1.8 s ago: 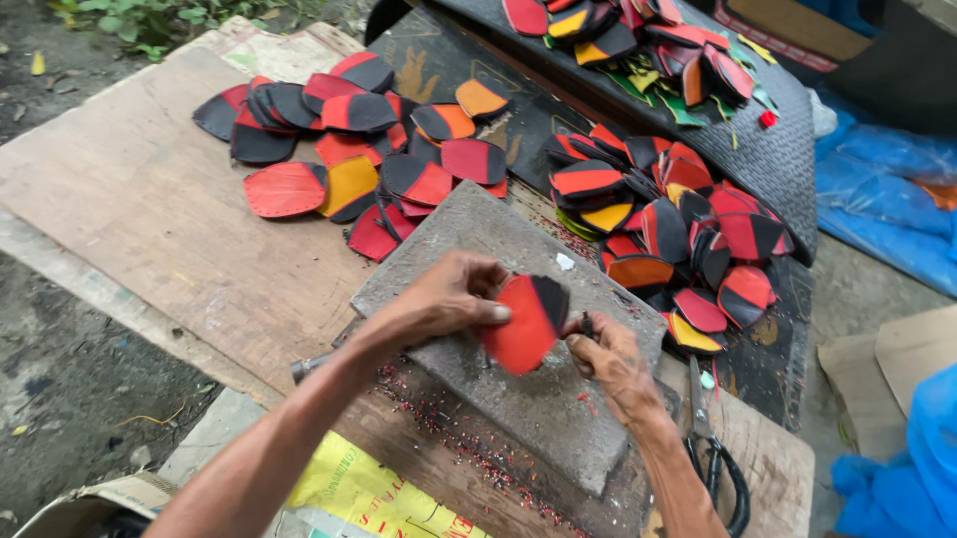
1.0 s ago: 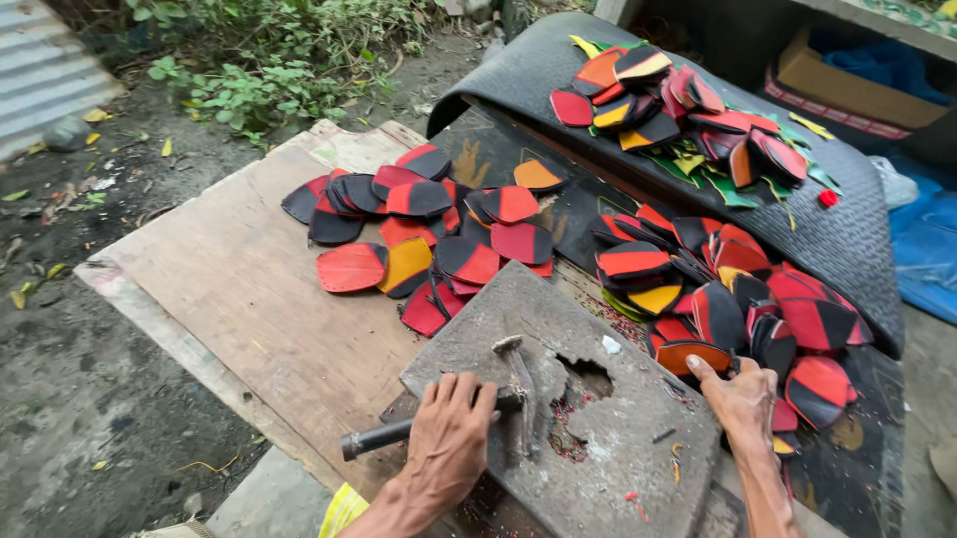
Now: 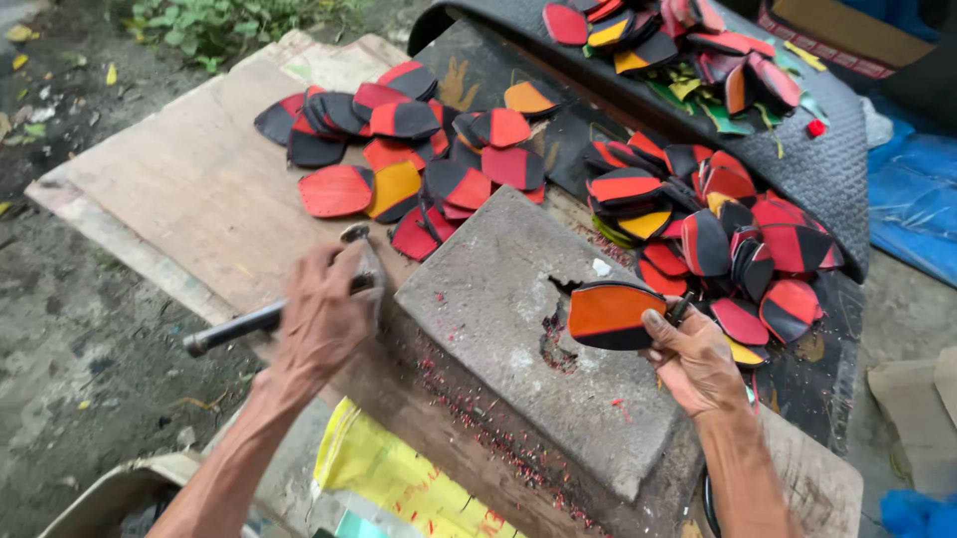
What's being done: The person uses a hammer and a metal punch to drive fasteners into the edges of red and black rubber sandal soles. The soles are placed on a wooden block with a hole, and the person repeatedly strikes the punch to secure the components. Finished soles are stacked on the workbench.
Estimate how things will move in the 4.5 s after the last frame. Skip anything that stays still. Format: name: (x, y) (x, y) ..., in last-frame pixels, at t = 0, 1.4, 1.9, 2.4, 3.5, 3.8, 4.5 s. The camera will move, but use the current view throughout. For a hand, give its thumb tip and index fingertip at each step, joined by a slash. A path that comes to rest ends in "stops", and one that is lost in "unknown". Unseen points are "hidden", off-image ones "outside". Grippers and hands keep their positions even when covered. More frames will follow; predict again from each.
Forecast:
metal claw hammer: (307, 305) (309, 279) stops
thin dark metal punch: (676, 312) (590, 326) (583, 329) (628, 267) (565, 304) (520, 317) (505, 313)
orange and black sole piece: (615, 315) (523, 338) (522, 336) (482, 324) (474, 314) (483, 314) (479, 303)
left hand: (364, 294)/(359, 246) (512, 337)/(506, 296) (499, 354)/(494, 300) (450, 343)/(465, 308) (442, 323)/(461, 297) (452, 324)/(471, 301) (458, 309)/(473, 297)
right hand: (655, 316)/(662, 307) (560, 331)/(559, 331) (540, 343)/(550, 319) (642, 257)/(633, 259) (549, 307)/(557, 293) (498, 320)/(509, 313) (497, 309)/(496, 310)

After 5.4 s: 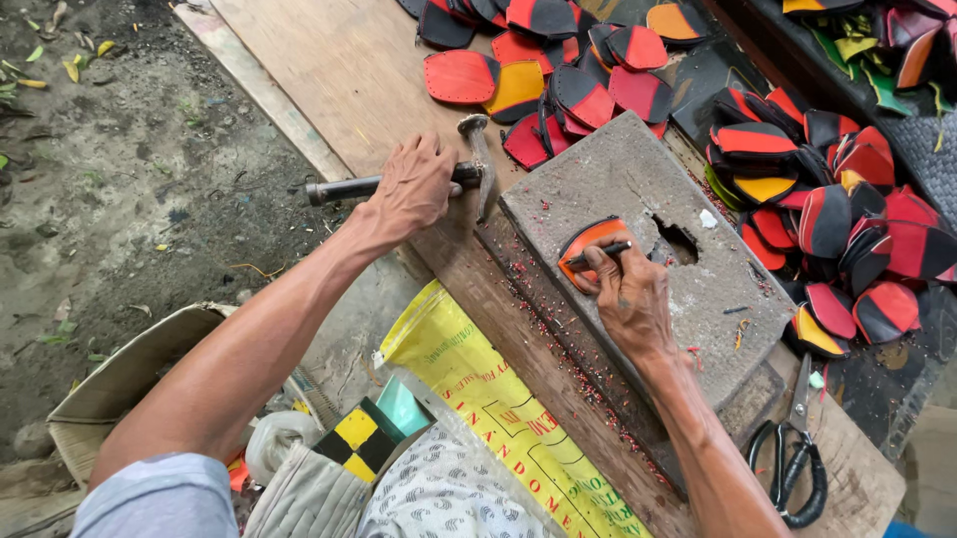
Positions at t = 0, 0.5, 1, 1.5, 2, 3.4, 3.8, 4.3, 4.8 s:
metal claw hammer: (422, 179) (425, 182) (510, 167) (603, 189) (659, 157) (600, 230) (599, 215) (704, 146) (597, 231)
orange and black sole piece: (594, 251) (594, 253) (594, 255) (599, 250) (619, 240) (581, 278) (588, 267) (585, 280) (582, 275)
left hand: (455, 192)/(447, 167) (447, 183)/(444, 165) (525, 177)/(496, 192) (603, 223)/(577, 207) (656, 190)/(640, 162) (576, 242)/(563, 243) (595, 238)/(556, 226) (683, 183)/(651, 162) (591, 256)/(557, 249)

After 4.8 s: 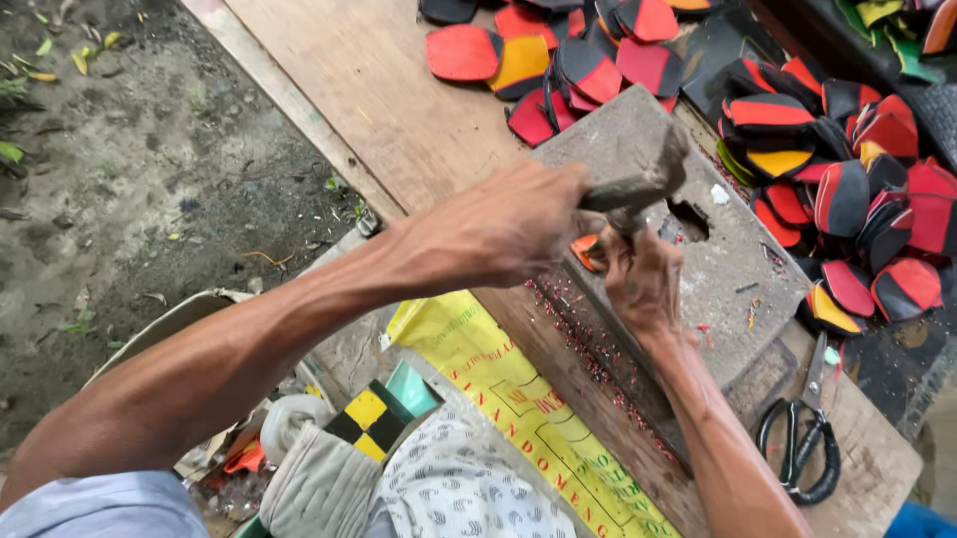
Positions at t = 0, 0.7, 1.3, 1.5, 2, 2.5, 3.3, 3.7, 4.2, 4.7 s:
metal claw hammer: (606, 196) (572, 217) (569, 172) (569, 156) (641, 141) (624, 161) (601, 189) (652, 164) (684, 151) (541, 216)
thin dark metal punch: (610, 242) (654, 237) (620, 236) (619, 237) (613, 235) (619, 233) (627, 230) (621, 236) (620, 236) (687, 208)
orange and black sole piece: (592, 250) (599, 221) (598, 220) (599, 221) (601, 224) (599, 229) (596, 236) (610, 236) (611, 230) (612, 224)
left hand: (599, 224)/(564, 219) (559, 228)/(542, 226) (566, 189)/(537, 187) (566, 178)/(534, 175) (635, 175)/(587, 162) (717, 88)/(729, 62) (601, 212)/(551, 206) (634, 203)/(588, 191) (667, 185)/(636, 161) (552, 241)/(542, 234)
right hand: (608, 232)/(615, 237) (658, 228)/(643, 235) (610, 230)/(607, 235) (609, 233)/(609, 236) (600, 231)/(603, 240) (597, 247)/(601, 256) (623, 231)/(616, 216) (609, 231)/(610, 235) (624, 249)/(618, 224) (690, 191)/(676, 207)

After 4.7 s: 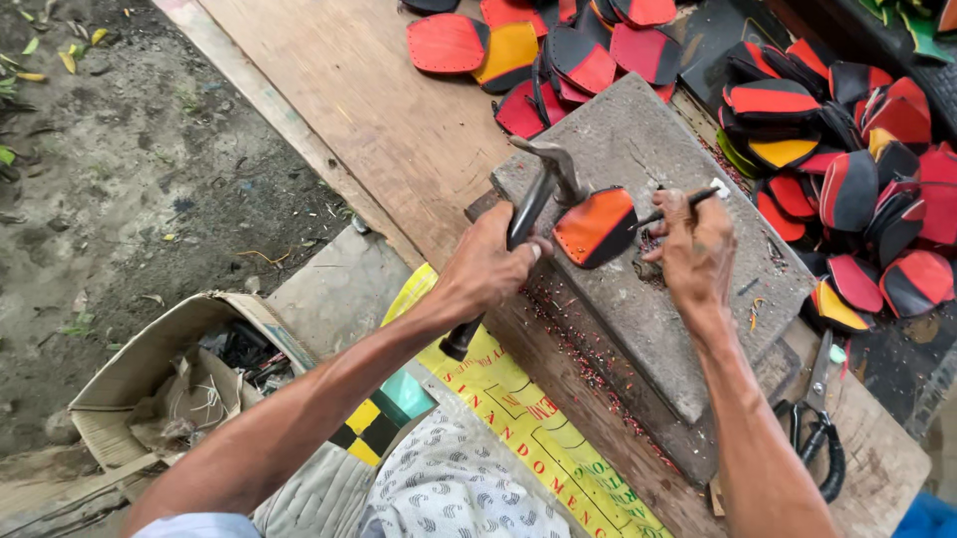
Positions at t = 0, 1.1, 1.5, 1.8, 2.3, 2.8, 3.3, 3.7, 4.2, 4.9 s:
metal claw hammer: (523, 221) (542, 175) (537, 127) (537, 120) (638, 146) (633, 46) (595, 167) (587, 161) (618, 173) (594, 187)
thin dark metal punch: (673, 208) (610, 222) (602, 217) (597, 218) (603, 223) (601, 222) (599, 222) (603, 218) (597, 223) (593, 216)
orange and black sole piece: (595, 227) (585, 227) (582, 222) (578, 220) (578, 223) (578, 226) (578, 228) (578, 223) (579, 238) (580, 222)
left hand: (535, 246)/(526, 239) (542, 211)/(534, 178) (546, 166)/(523, 148) (552, 159)/(511, 136) (623, 173)/(583, 165) (660, 74)/(685, 37) (586, 190)/(547, 182) (580, 186)/(541, 179) (592, 191)/(560, 184) (558, 203)/(550, 192)
right hand: (675, 191)/(663, 207) (604, 211)/(602, 222) (594, 207)/(593, 219) (585, 208)/(588, 217) (585, 214)/(589, 218) (583, 212)/(584, 220) (586, 209)/(590, 218) (593, 216)/(594, 209) (583, 217)/(585, 223) (584, 215)/(590, 216)

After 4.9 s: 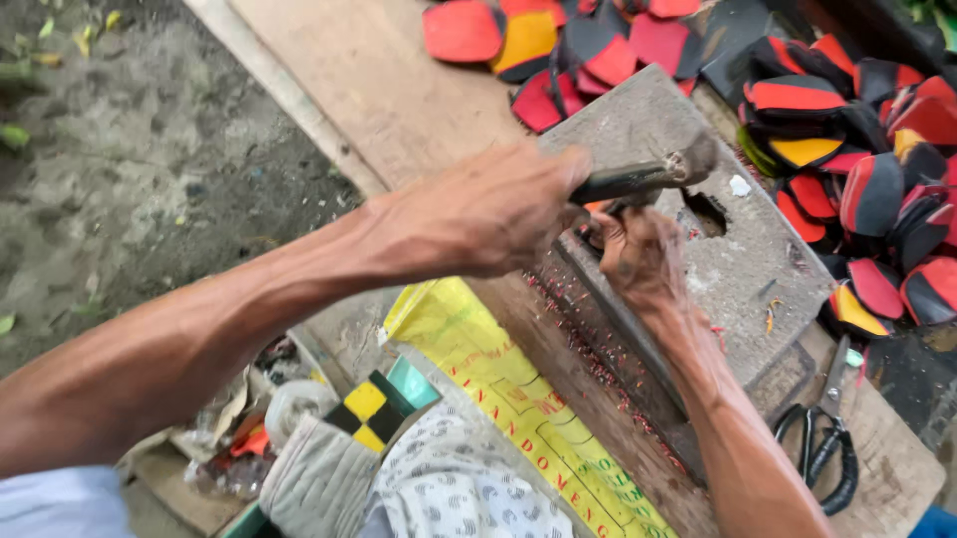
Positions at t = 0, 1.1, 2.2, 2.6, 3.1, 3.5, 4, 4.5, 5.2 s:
metal claw hammer: (613, 182) (521, 161) (630, 151) (716, 30) (620, 154) (611, 146) (622, 180) (613, 162) (628, 180)
thin dark metal punch: (609, 212) (618, 213) (611, 209) (613, 210) (615, 210) (616, 214) (610, 219) (630, 220) (617, 232)
left hand: (574, 199)/(566, 187) (522, 185)/(496, 183) (617, 184)/(572, 167) (690, 112)/(681, 67) (580, 186)/(556, 182) (606, 175)/(564, 165) (580, 205)/(579, 189) (601, 193)/(550, 182) (587, 198)/(571, 185)

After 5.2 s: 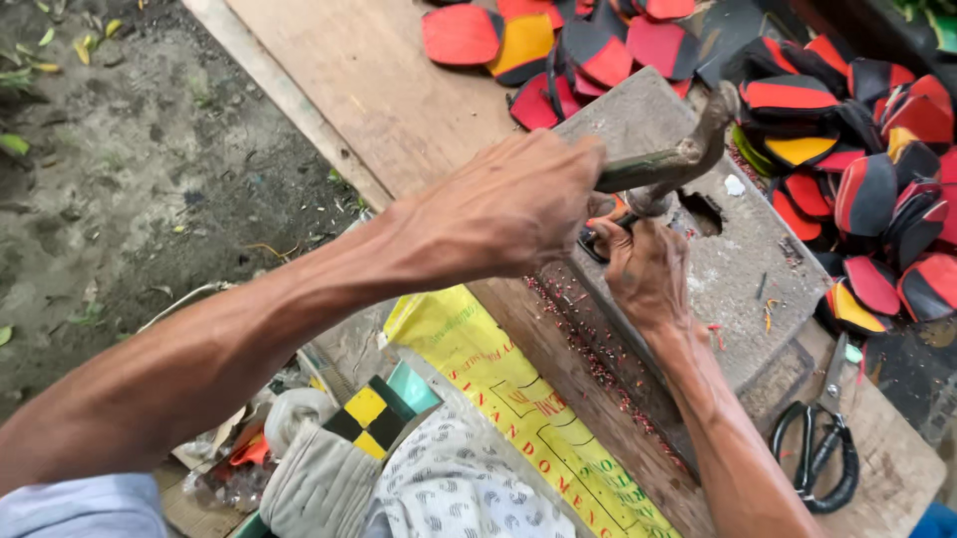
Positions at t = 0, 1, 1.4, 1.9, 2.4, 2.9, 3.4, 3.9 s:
metal claw hammer: (631, 170) (748, 23) (617, 163) (558, 195) (537, 162) (528, 164) (569, 108) (649, 110)
thin dark metal punch: (616, 226) (635, 219) (642, 216) (654, 229) (622, 223) (621, 207) (611, 203) (607, 200)
orange and black sole piece: (604, 221) (600, 216) (598, 214) (600, 207) (590, 199) (588, 196) (585, 189) (602, 199)
left hand: (590, 188)/(573, 176) (772, 104)/(790, 49) (603, 192)/(557, 181) (544, 205)/(523, 201) (511, 174)/(503, 167) (516, 185)/(503, 169) (562, 136)/(526, 135) (623, 151)/(587, 143)
right hand: (609, 215)/(610, 218) (601, 236)/(621, 210) (623, 216)/(627, 218) (661, 215)/(649, 222) (632, 210)/(613, 222) (616, 194)/(608, 206) (600, 199)/(596, 211) (589, 197)/(593, 209)

